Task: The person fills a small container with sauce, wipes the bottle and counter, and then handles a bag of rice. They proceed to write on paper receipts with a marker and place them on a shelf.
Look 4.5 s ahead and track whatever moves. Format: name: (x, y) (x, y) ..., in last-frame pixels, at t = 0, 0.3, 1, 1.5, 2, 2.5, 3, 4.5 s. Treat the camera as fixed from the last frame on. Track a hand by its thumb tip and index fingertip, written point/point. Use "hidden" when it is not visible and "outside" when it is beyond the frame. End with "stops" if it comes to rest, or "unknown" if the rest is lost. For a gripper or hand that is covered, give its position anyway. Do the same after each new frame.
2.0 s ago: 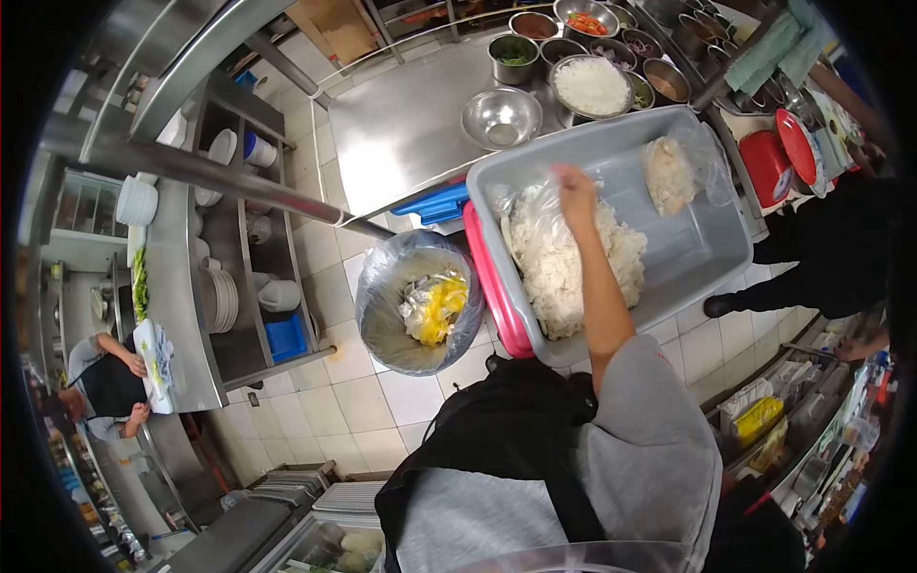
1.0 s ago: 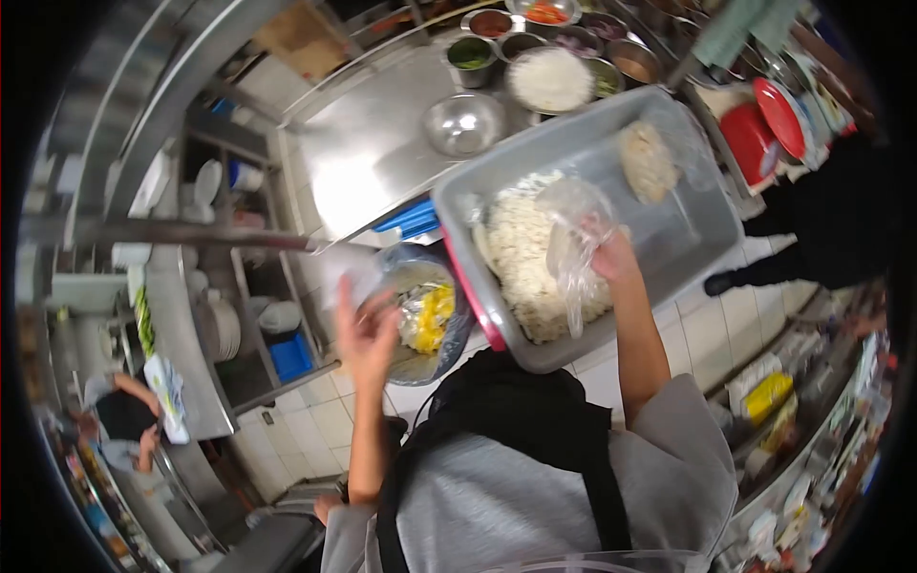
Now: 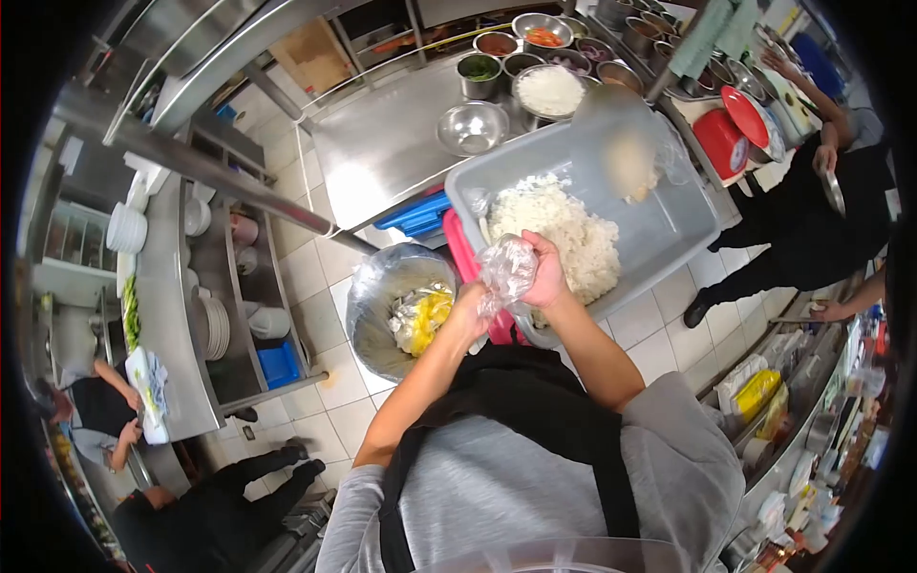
clear plastic bag: (507, 269) (517, 267) (620, 164) hidden hidden hidden hidden hidden
white paper receipt: (469, 231) (491, 234) (364, 416) (266, 440) (186, 391) (185, 310) (152, 245) (102, 226)
left hand: (494, 278)/(500, 263) (491, 257)/(489, 239) (372, 413)/(356, 407) (271, 447)/(255, 434) (187, 401)/(177, 385) (176, 314)/(178, 309) (145, 247)/(147, 240) (104, 236)/(105, 234)
right hand: (528, 233)/(510, 236) (530, 263)/(515, 265) (622, 185)/(640, 177) (342, 414)/(340, 410) (250, 335)/(249, 330) (190, 298)/(191, 295) (182, 227)/(183, 225) (106, 211)/(99, 216)

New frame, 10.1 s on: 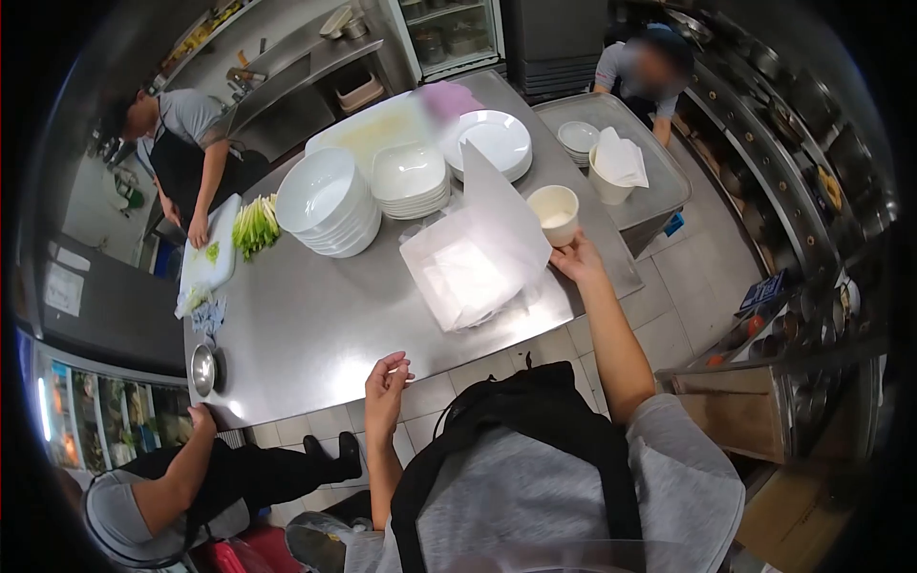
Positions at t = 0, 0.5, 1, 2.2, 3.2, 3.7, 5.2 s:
tray lined with white paper: (473, 262) (473, 262) (470, 263) (389, 303) (420, 270) stops
left hand: (405, 368)/(405, 357) (419, 387)/(421, 377) (432, 383)/(432, 372) (389, 353)/(388, 351) unknown
right hand: (579, 225)/(560, 225) (581, 214)/(577, 213) (525, 300)/(538, 259) (442, 297)/(449, 262) (497, 317)/(495, 301) (498, 318)/(496, 301) (532, 119)/(528, 110)

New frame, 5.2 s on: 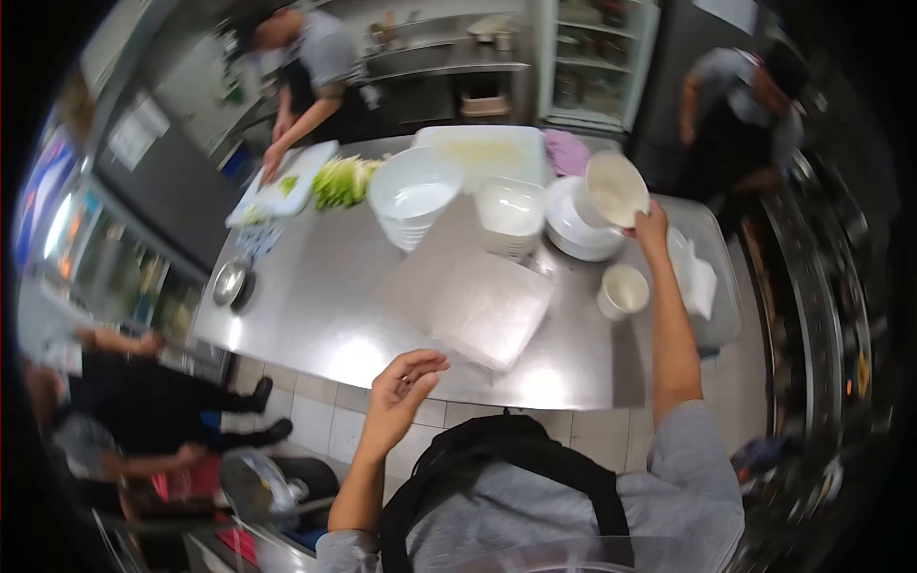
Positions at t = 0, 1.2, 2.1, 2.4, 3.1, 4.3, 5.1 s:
left hand: (436, 381)/(433, 352) (139, 479)/(143, 434) (98, 415)/(97, 400) (90, 422)/(88, 409) (137, 464)/(140, 471) (134, 536)/(140, 547) (131, 553)/(134, 557)
right hand: (638, 213)/(638, 202) (229, 410)/(226, 404) (177, 406)/(179, 406) (199, 405)/(202, 405) (142, 431)/(146, 433) (161, 506)/(163, 507) (148, 531)/(150, 533)

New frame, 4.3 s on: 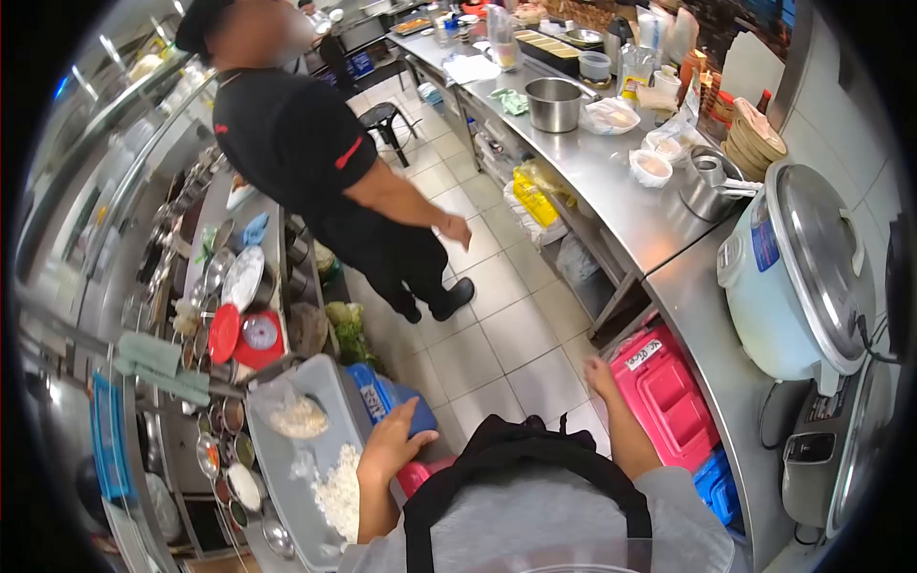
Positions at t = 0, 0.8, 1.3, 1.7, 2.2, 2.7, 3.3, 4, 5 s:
light green cloth: (509, 100) (509, 100) (509, 100) (509, 100) (547, 108) (538, 103) (538, 103) (538, 103) (545, 108)
small plastic cup of red sauce: hidden (534, 87) (534, 87) (534, 87) (534, 87) (534, 87) (523, 92) (505, 91) (496, 80)
left hand: (438, 436)/(415, 400) (468, 216)/(470, 199) (487, 141)/(480, 137) (478, 122)/(478, 115) (457, 100)/(462, 94) (530, 96)/(521, 78) (518, 88)/(522, 84) (496, 86)/(501, 85) (493, 82)/(502, 78)
right hand: (585, 367)/(583, 363) (562, 255)/(558, 255) (522, 168)/(523, 181) (506, 116)/(508, 117) (543, 123)/(544, 114) (561, 93)/(555, 102) (530, 90)/(530, 92) (510, 95)/(510, 96) (544, 107)/(547, 109)

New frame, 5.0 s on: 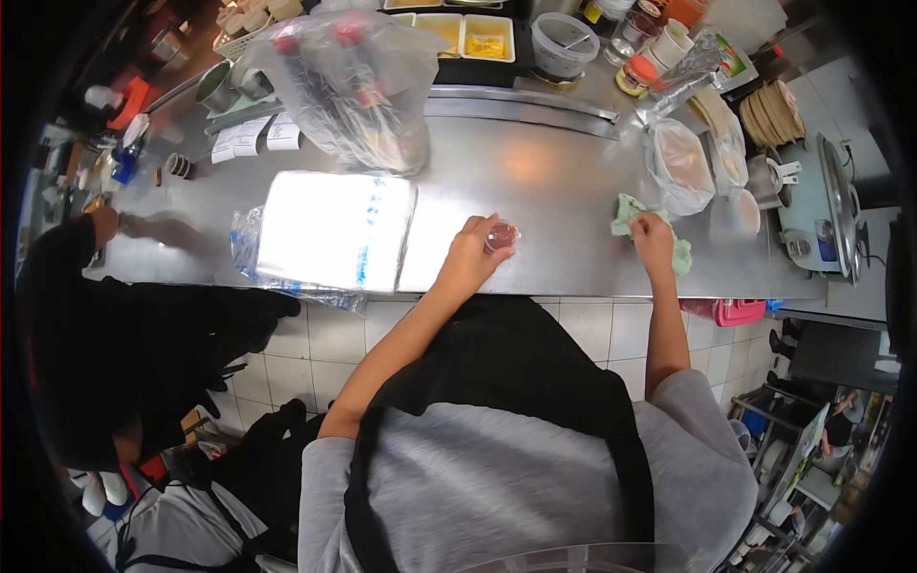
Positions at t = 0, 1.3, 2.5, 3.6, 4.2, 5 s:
light green cloth: (648, 232) (556, 205) (556, 205) (556, 205) (556, 205) hidden
small plastic cup of red sauce: (500, 236) (325, 249) (191, 231) (158, 198) (170, 162) (170, 162)
left hand: (511, 251)/(497, 217) (323, 258)/(316, 240) (178, 226)/(188, 221) (144, 193)/(155, 186) (158, 191)/(153, 172) (111, 208)/(110, 206)
right hand: (628, 222)/(634, 223) (317, 244)/(319, 242) (175, 201)/(189, 218) (152, 197)/(159, 188) (190, 190)/(194, 189) (142, 205)/(143, 186)

